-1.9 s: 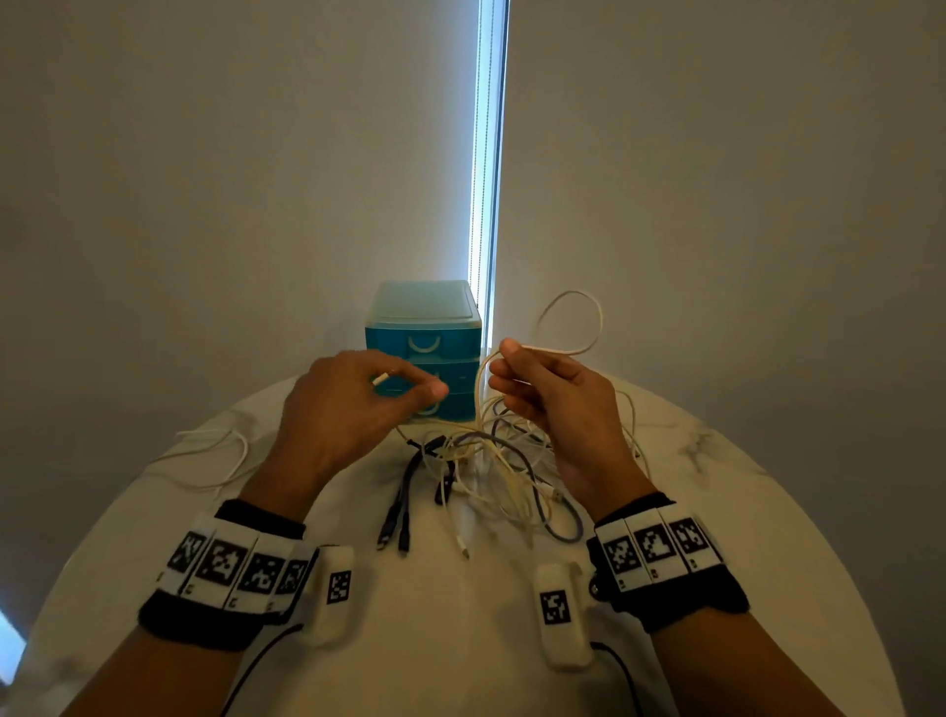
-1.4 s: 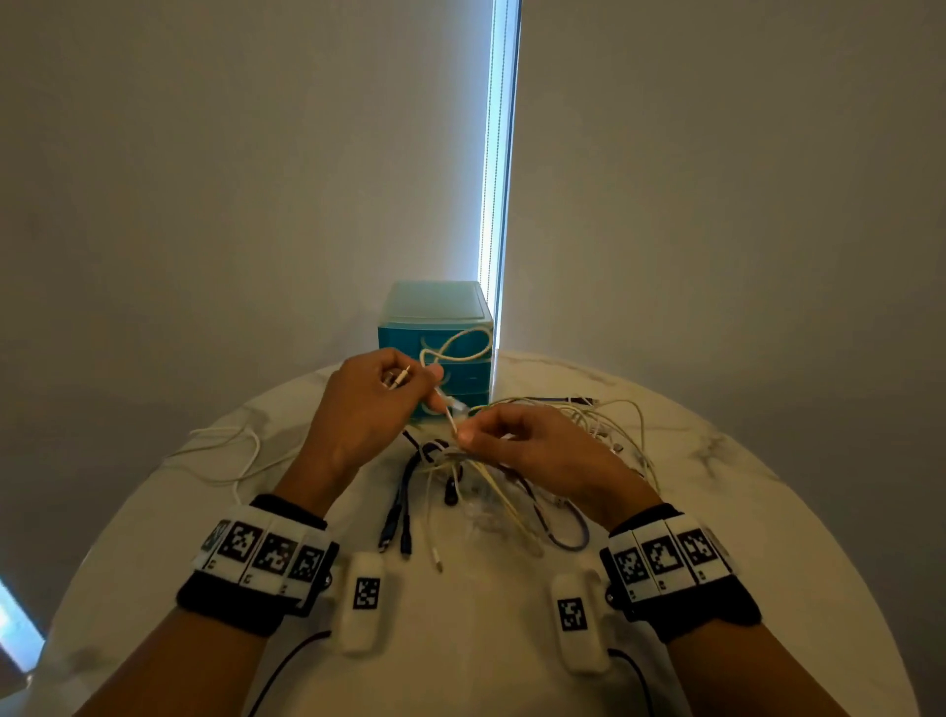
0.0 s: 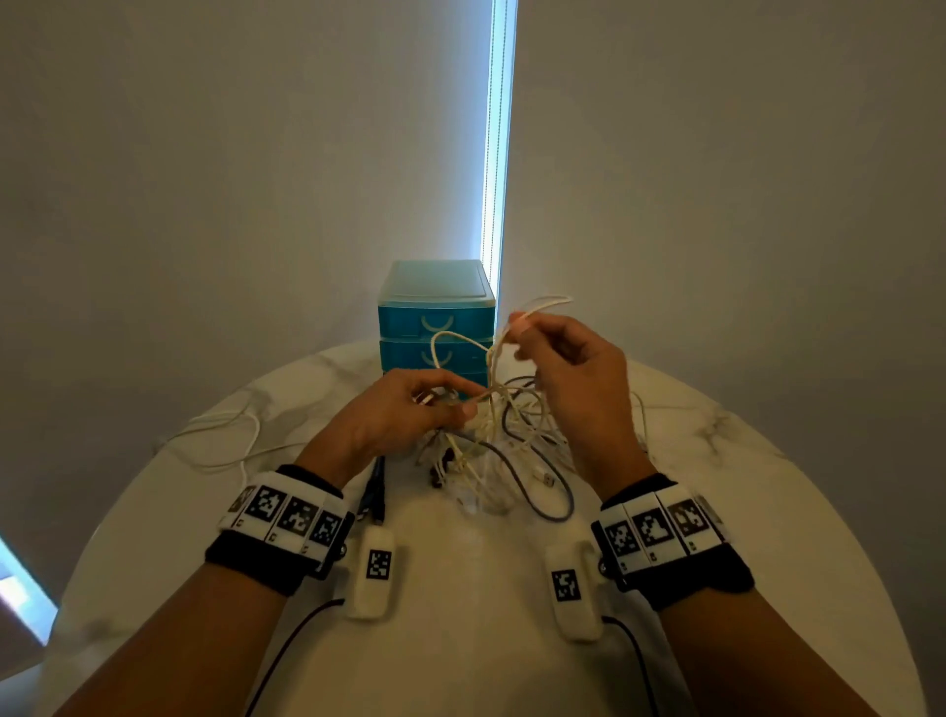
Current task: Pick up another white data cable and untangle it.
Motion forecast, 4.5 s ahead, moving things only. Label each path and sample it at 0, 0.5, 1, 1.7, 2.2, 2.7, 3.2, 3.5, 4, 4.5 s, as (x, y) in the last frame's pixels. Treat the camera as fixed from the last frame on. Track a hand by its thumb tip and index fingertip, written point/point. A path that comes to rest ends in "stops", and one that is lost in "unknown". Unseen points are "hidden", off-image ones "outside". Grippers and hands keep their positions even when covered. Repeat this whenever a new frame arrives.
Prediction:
white data cable: (510, 325) (503, 325) (422, 319) (445, 324) (458, 336) (416, 326) (415, 313) (414, 307) (437, 287) (491, 310)
left hand: (473, 407)/(483, 389) (491, 366)/(489, 363) (368, 266)/(375, 282) (480, 348)/(481, 348) (474, 361)/(464, 365) (360, 276)/(367, 291) (344, 278)/(371, 302) (340, 274)/(366, 297) (372, 291)/(381, 314) (415, 333)/(417, 379)
right hand: (528, 327)/(520, 321) (524, 331)/(514, 323) (521, 412)/(506, 391) (519, 351)/(533, 346) (497, 380)/(510, 366) (527, 393)/(513, 387) (493, 377)/(489, 349) (454, 403)/(453, 377) (520, 341)/(517, 339) (599, 307)/(593, 302)

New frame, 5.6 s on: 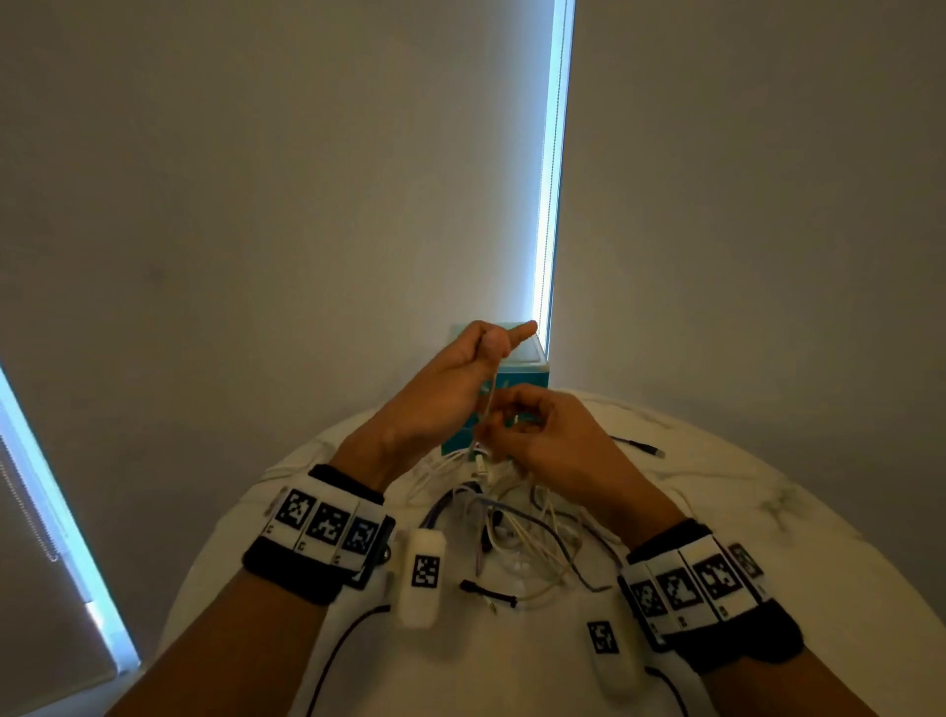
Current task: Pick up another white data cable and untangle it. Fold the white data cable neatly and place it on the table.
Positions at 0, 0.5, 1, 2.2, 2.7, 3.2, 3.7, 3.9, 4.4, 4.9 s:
white data cable: (486, 407) (488, 371) (478, 342) (396, 452) (390, 399) (420, 451) (431, 464) (438, 459) (278, 496) (315, 514)
black multi-head data cable: (517, 513) (517, 513) (517, 513) (517, 513) (517, 513) (517, 513) (517, 513) (517, 513) (517, 513) (559, 487)
left hand: (497, 324)/(533, 340) (506, 312)/(502, 303) (379, 366)/(352, 383) (305, 435)/(307, 447) (305, 411)/(314, 414) (515, 382)/(509, 382) (525, 392)/(526, 386) (501, 372)/(508, 375) (490, 336)/(493, 389) (534, 412)/(528, 423)
right hand: (475, 426)/(480, 406) (488, 333)/(480, 353) (614, 268)/(605, 284) (477, 380)/(466, 399) (469, 375)/(456, 387) (471, 398)/(466, 417) (472, 423)/(473, 435) (476, 418)/(478, 436) (540, 443)/(543, 439) (577, 447)/(572, 445)

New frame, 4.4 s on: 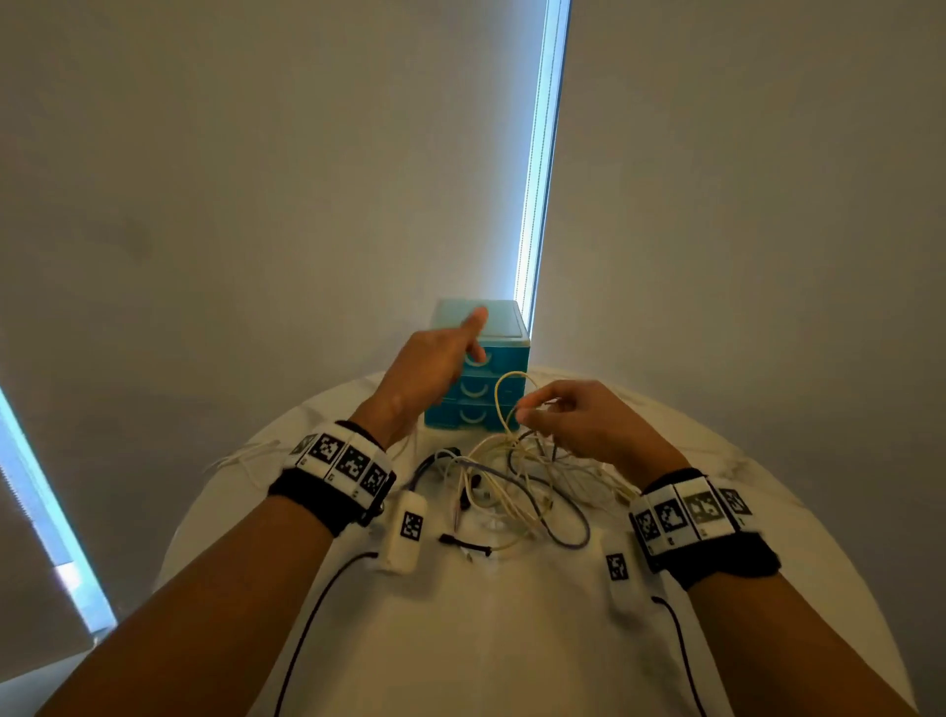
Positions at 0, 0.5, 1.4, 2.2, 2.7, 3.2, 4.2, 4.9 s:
white data cable: (273, 451) (308, 470) (292, 473) (285, 471) (289, 462) (279, 455) (279, 448) (279, 446)
black multi-head data cable: (507, 478) (537, 445) (527, 387) (598, 382) (564, 361) (546, 355) (533, 378) (552, 400)
tangle of white cables: (517, 480) (517, 480) (517, 480) (517, 480) (517, 480) (505, 465) (503, 465) (504, 476)
left hand: (477, 309)/(478, 359) (515, 382)/(509, 392) (484, 371)/(494, 370) (508, 399)/(518, 402) (477, 366)/(490, 387) (523, 413)/(505, 386) (483, 374)/(481, 392) (496, 412)/(488, 401)
right hand: (520, 411)/(522, 408) (553, 416)/(550, 415) (548, 421)/(539, 423) (562, 398)/(581, 382) (554, 396)/(594, 379) (536, 400)/(573, 382) (522, 439)/(582, 382) (515, 416)/(564, 382)

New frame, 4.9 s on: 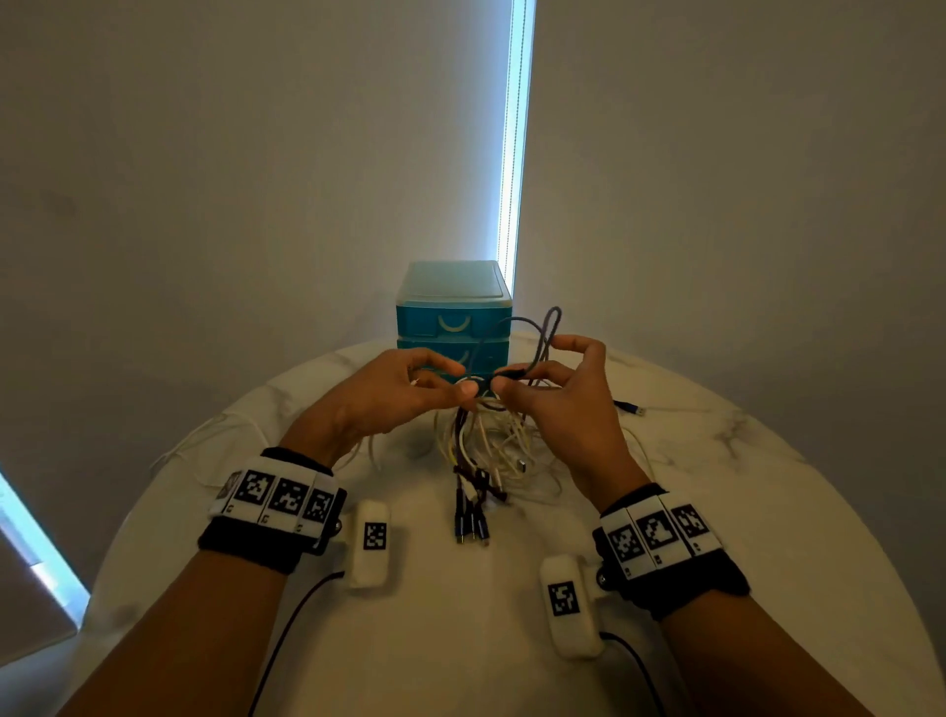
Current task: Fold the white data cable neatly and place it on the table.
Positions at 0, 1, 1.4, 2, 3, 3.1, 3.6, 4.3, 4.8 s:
white data cable: (222, 429) (210, 432) (201, 423) (217, 431) (206, 434) (208, 433) (197, 431) (298, 403) (192, 394)
black multi-head data cable: (532, 355) (440, 253) (409, 248) (475, 344) (400, 312) (404, 309) (399, 283) (373, 316) (259, 188)
left hand: (474, 378)/(466, 367) (360, 283)/(380, 291) (330, 285)/(346, 290) (488, 360)/(484, 363) (378, 280)/(387, 289) (372, 274)/(382, 283) (341, 273)/(358, 280) (354, 289)/(343, 304) (180, 117)/(196, 195)
right hand: (496, 381)/(549, 342) (503, 395)/(505, 373) (509, 408)/(521, 417) (499, 293)/(506, 293) (486, 401)/(477, 376) (479, 425)/(473, 406) (520, 312)/(518, 300) (407, 315)/(410, 332) (254, 221)/(271, 251)

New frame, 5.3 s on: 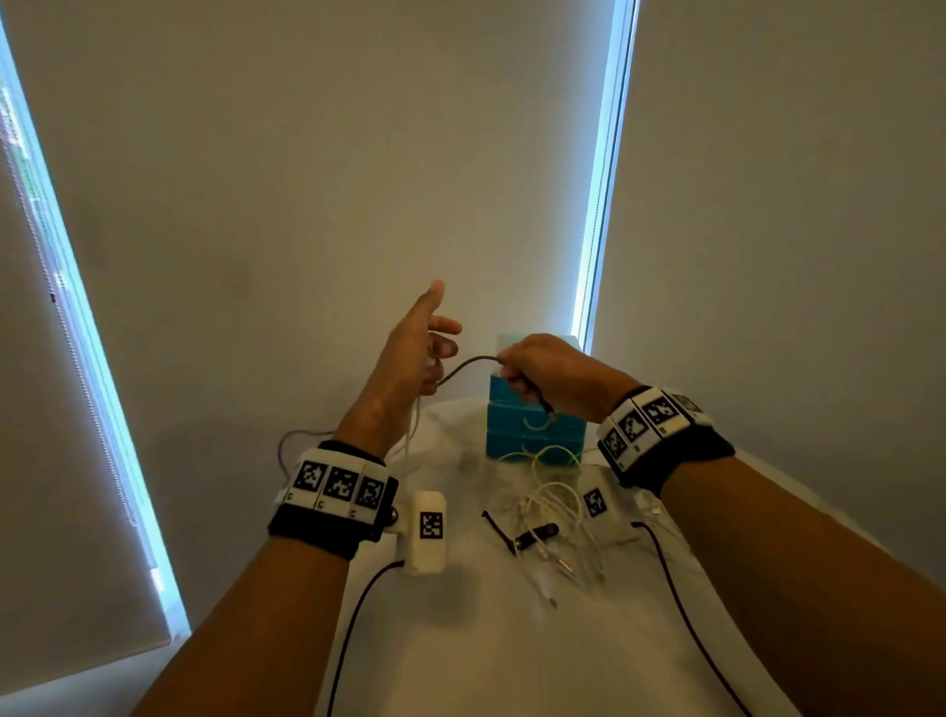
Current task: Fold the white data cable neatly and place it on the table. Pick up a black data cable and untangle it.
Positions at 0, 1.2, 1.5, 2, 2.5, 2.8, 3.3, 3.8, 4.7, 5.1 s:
white data cable: (412, 429) (341, 469) (340, 474) (358, 475) (361, 474) (361, 475) (354, 475) (355, 476) (364, 484) (361, 484)
black multi-head data cable: (466, 364) (333, 502) (338, 497) (354, 514) (350, 522) (345, 527) stops
thin white data cable: hidden hidden hidden (568, 481) (585, 457) (577, 446) (650, 450) (638, 435) (548, 433) (544, 418)
tangle of white cables: (559, 517) (559, 517) (559, 517) (582, 521) (589, 517) (590, 518) (597, 506) (592, 519) stops
left hand: (435, 283)/(459, 329) (542, 364)/(545, 378) (520, 354)/(537, 368) (558, 388)/(554, 421) (577, 437)/(577, 465) (558, 435)/(561, 457) (505, 406)/(516, 421) (535, 456)/(537, 421) (542, 404)/(538, 400) (528, 390)/(525, 386)
right hand: (504, 364)/(503, 381) (521, 422)/(539, 414) (554, 406)/(564, 411) (570, 530)/(587, 535) (610, 464)/(600, 465) (631, 452)/(624, 450) (694, 431)/(686, 427) (675, 435)/(673, 426) (588, 503)/(582, 500) (603, 465)/(603, 466)

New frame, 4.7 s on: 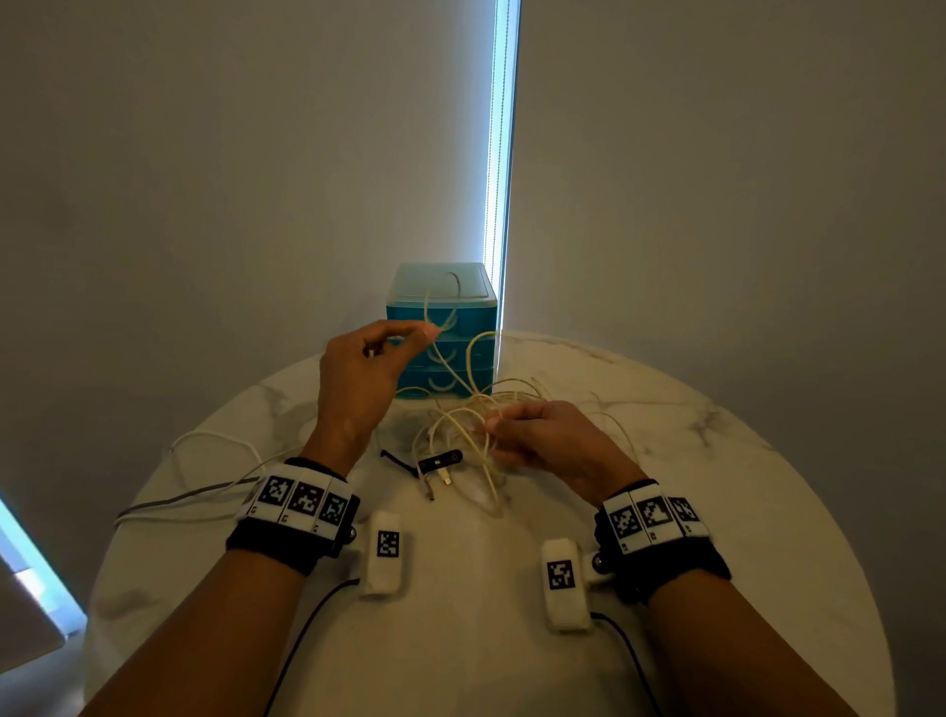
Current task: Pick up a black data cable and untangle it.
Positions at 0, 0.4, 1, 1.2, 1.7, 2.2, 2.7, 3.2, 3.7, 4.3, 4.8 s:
black multi-head data cable: (192, 494) (189, 492) (181, 496) (181, 496) (176, 496) (188, 490) (188, 490) (175, 502) (164, 504) stops
thin white data cable: (443, 359) (438, 343) (403, 319) (397, 319) (427, 308) (499, 344) (483, 351) (441, 350) (421, 323) (427, 322) (414, 315)
left hand: (431, 326)/(427, 323) (414, 312)/(412, 309) (373, 293)/(372, 290) (364, 291)/(363, 287) (381, 304)/(382, 303) (442, 340)/(444, 344) (464, 363)/(463, 364) (399, 320)/(396, 319) (353, 299)/(351, 298) (358, 301)/(357, 301) (358, 294)/(357, 290)
right hand: (491, 428)/(485, 426) (502, 387)/(505, 389) (517, 389)/(504, 403) (494, 409)/(505, 407) (512, 363)/(503, 352) (551, 344)/(545, 335) (515, 352)/(511, 344) (536, 385)/(534, 375) (553, 386)/(521, 381) (535, 364)/(525, 353) (516, 337)/(512, 330)

